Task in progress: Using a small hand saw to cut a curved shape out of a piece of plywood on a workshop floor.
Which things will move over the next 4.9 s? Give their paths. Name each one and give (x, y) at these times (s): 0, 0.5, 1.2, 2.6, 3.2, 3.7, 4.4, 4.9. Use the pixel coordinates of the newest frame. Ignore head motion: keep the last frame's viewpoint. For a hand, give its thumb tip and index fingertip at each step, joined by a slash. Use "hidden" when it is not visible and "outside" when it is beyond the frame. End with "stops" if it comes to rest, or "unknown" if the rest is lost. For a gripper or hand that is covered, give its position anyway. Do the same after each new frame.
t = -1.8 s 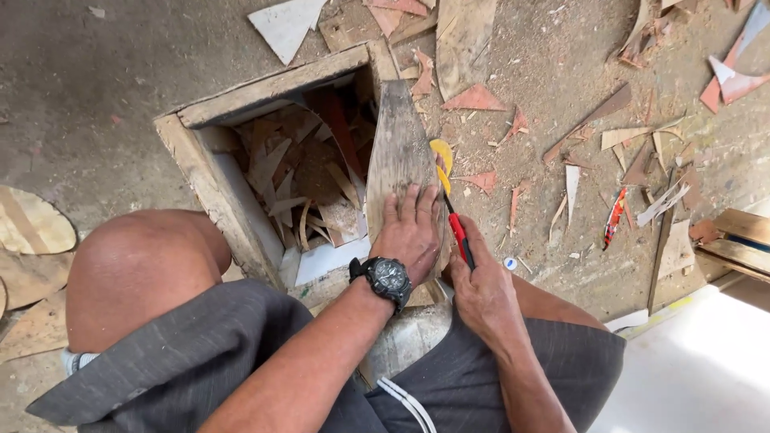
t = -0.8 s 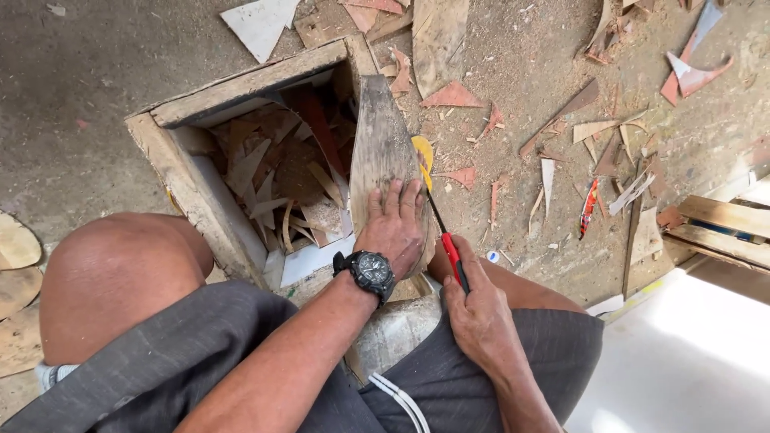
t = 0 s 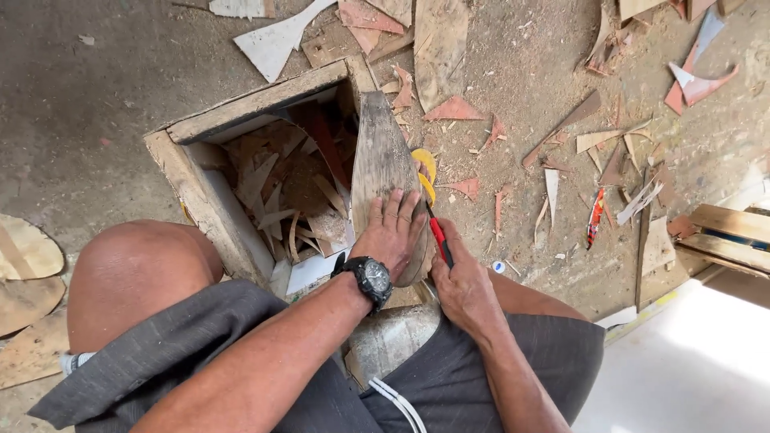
small hand saw with red and black handle: (433, 218) (430, 201) (445, 232) (429, 205) (424, 186) (439, 229) (439, 230) (432, 214)
grey weathered teardrop-shaped plywood piece: (387, 183) (384, 173) stops
left hand: (403, 249)/(421, 216) (394, 223)/(416, 195) (395, 220)/(419, 187) (392, 216)/(418, 191) (393, 219)/(416, 193) (389, 220)/(420, 187) (400, 217)/(417, 189) (397, 217)/(417, 190)
right hand: (435, 256)/(432, 213) (433, 239)/(434, 200) (453, 272)/(454, 230) (432, 235)/(429, 200) (425, 213)/(423, 177) (446, 272)/(449, 229) (444, 274)/(445, 230) (435, 257)/(430, 213)

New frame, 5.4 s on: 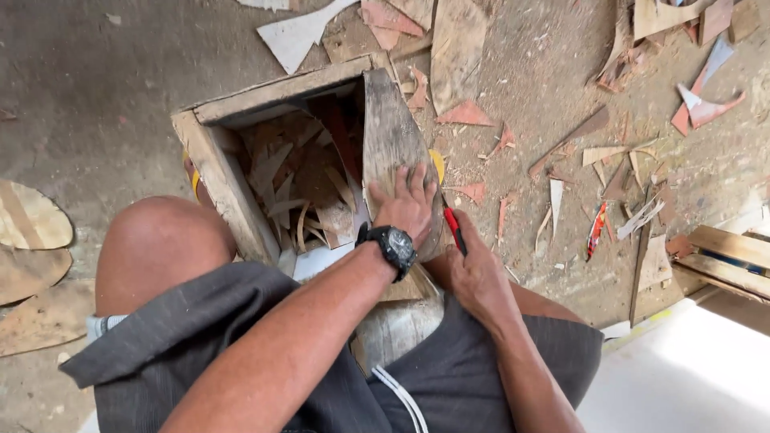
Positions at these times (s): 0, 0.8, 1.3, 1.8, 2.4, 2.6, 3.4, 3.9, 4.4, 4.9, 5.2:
small hand saw with red and black handle: (446, 209) (442, 212) (446, 209) (442, 205) (456, 234) (445, 210) (442, 210) (441, 208) (453, 236) (445, 201) (454, 230)
grey weathered teardrop-shaped plywood piece: (397, 164) (400, 163) (402, 166) (386, 151) (393, 157) (395, 155) (395, 158) (396, 162) (395, 154) (393, 149) (389, 146)
left hand: (408, 209)/(429, 185) (409, 239)/(425, 174) (382, 183)/(379, 174) (424, 208)/(441, 165) (409, 212)/(430, 188) (419, 226)/(431, 192) (422, 227)/(429, 192) (413, 225)/(430, 194) (413, 220)/(432, 189) (409, 214)/(430, 182) (412, 207)/(428, 176)
right hand: (448, 249)/(449, 205) (440, 254)/(446, 212) (446, 255)/(453, 212) (437, 242)/(440, 201) (464, 278)/(469, 236) (442, 245)/(445, 206) (441, 244)/(447, 206) (442, 239)/(443, 204) (457, 274)/(461, 235) (448, 232)/(449, 197) (455, 273)/(463, 234)

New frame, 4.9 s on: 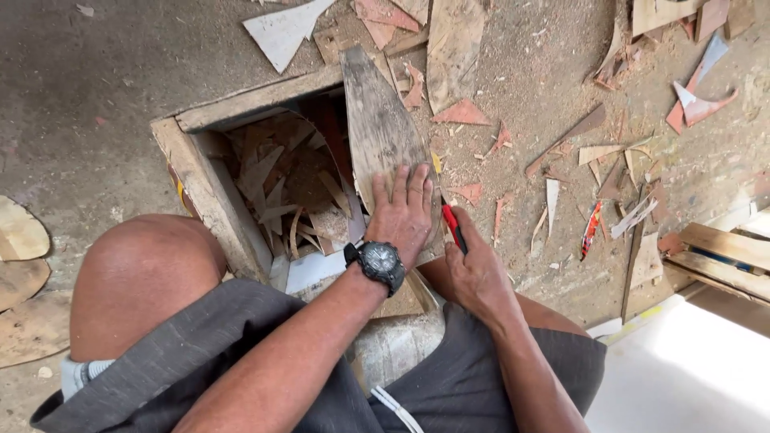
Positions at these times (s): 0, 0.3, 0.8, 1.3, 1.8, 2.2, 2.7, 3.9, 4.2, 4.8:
small hand saw with red and black handle: (445, 207) (456, 238) (441, 209) (439, 211) (454, 238) (443, 214) (447, 227) (443, 221) (444, 217) (449, 236)
grey weathered teardrop-shaped plywood piece: (389, 150) (384, 146) (384, 141) (374, 154) (377, 152) (377, 151) (379, 148) (372, 148) stops
left hand: (406, 218)/(427, 185) (409, 211)/(425, 178) (406, 217)/(422, 182) (404, 224)/(430, 191) (408, 220)/(431, 190) (403, 220)/(430, 193) (411, 220)/(430, 190) (406, 211)/(424, 180) (413, 211)/(430, 176) (422, 214)/(431, 174)
right hand: (450, 240)/(449, 202) (458, 284)/(464, 241) (440, 251)/(447, 213) (441, 250)/(443, 211) (461, 284)/(464, 240) (440, 248)/(444, 212) (443, 267)/(444, 226) (440, 254)/(444, 215) (444, 250)/(448, 212) (453, 276)/(453, 238)

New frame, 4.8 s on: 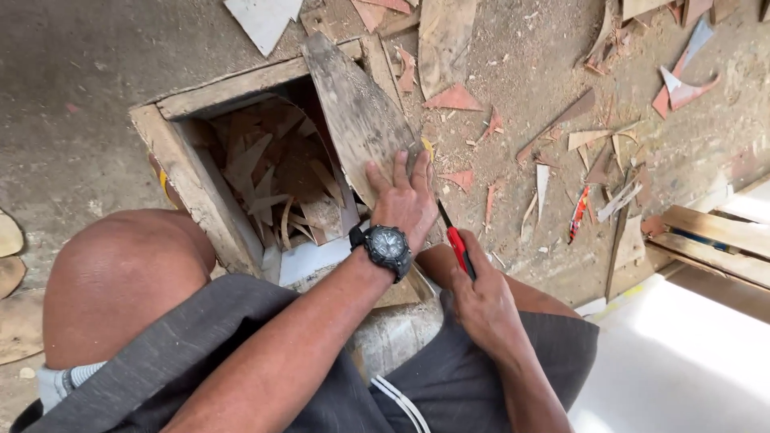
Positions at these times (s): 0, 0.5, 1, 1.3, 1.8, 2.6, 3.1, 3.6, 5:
small hand saw with red and black handle: (450, 227) (453, 233) (451, 228) (453, 238) (450, 218) (451, 241) (454, 244) (472, 237) (484, 408)
grey weathered teardrop-shaped plywood piece: (367, 132) (368, 133) (362, 141) (353, 154) (356, 159) (341, 162) (340, 157) (346, 151) (505, 324)
left hand: (421, 205)/(431, 164) (406, 205)/(428, 168) (413, 195)/(436, 169) (427, 197)/(433, 161) (427, 186)/(433, 161) (419, 195)/(429, 156) (413, 195)/(426, 165) (415, 209)/(434, 148) (465, 399)/(462, 291)
right hand: (455, 268)/(454, 229) (455, 280)/(458, 239) (459, 271)/(458, 227) (460, 283)/(462, 237) (453, 249)/(458, 219) (457, 284)/(456, 243) (457, 292)/(456, 244) (473, 274)/(477, 238) (500, 371)/(486, 352)

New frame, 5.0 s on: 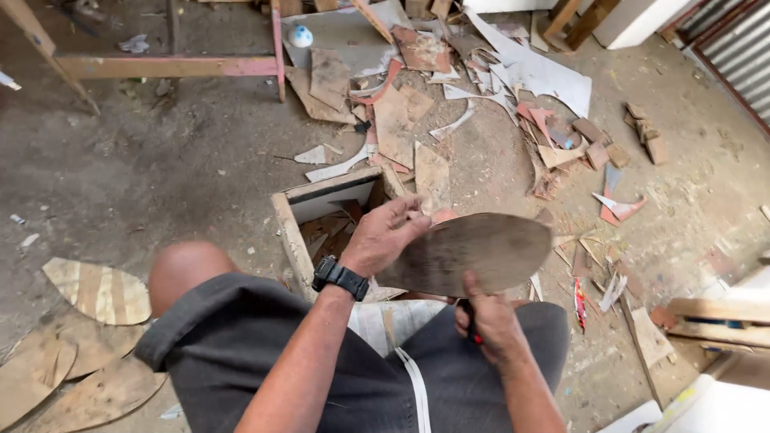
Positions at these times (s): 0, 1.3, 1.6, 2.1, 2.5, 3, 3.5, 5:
small hand saw with red and black handle: (470, 315) (488, 208) (450, 234) (457, 218) (508, 245) (577, 239) (585, 266) (583, 260)
grey weathered teardrop-shaped plywood piece: (467, 254) (440, 199) (455, 212) (441, 200) (206, 168) (39, 350) (73, 340) (73, 340)
left hand: (428, 221)/(425, 199) (389, 252)/(392, 232) (399, 261)/(407, 236) (374, 238)/(388, 215) (200, 231)/(201, 221) (6, 383)/(38, 371) (198, 379)/(196, 378) unknown
right hand: (467, 272)/(463, 280) (477, 229)/(479, 217) (458, 229)/(448, 238) (472, 242)/(474, 251) (514, 240)/(513, 248) (559, 251)/(572, 241) (565, 291)/(576, 266) (560, 291)/(592, 267)

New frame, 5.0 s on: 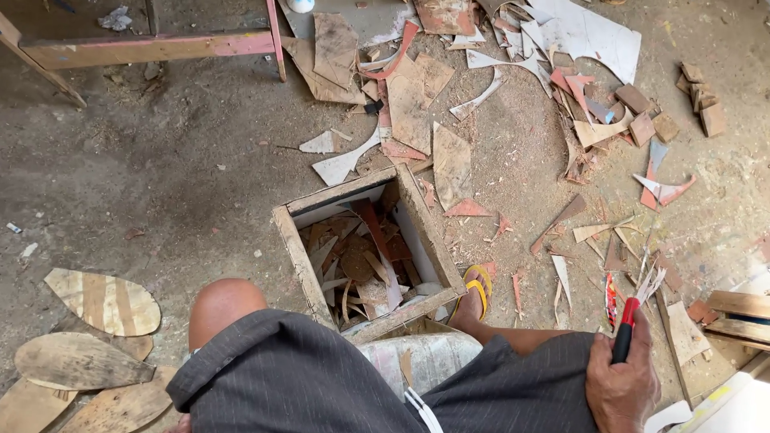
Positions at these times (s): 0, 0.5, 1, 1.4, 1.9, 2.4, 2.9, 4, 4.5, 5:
small hand saw with red and black handle: (633, 300) (607, 252) (560, 221) (583, 254) (550, 164) (540, 160) (541, 159) hidden hidden hidden
right hand: (602, 336)/(644, 308) (580, 305)/(620, 266) (543, 268)/(571, 229) (566, 290)/(596, 259) (536, 184)/(557, 176) (532, 177)/(548, 173) (537, 177)/(548, 172) unknown

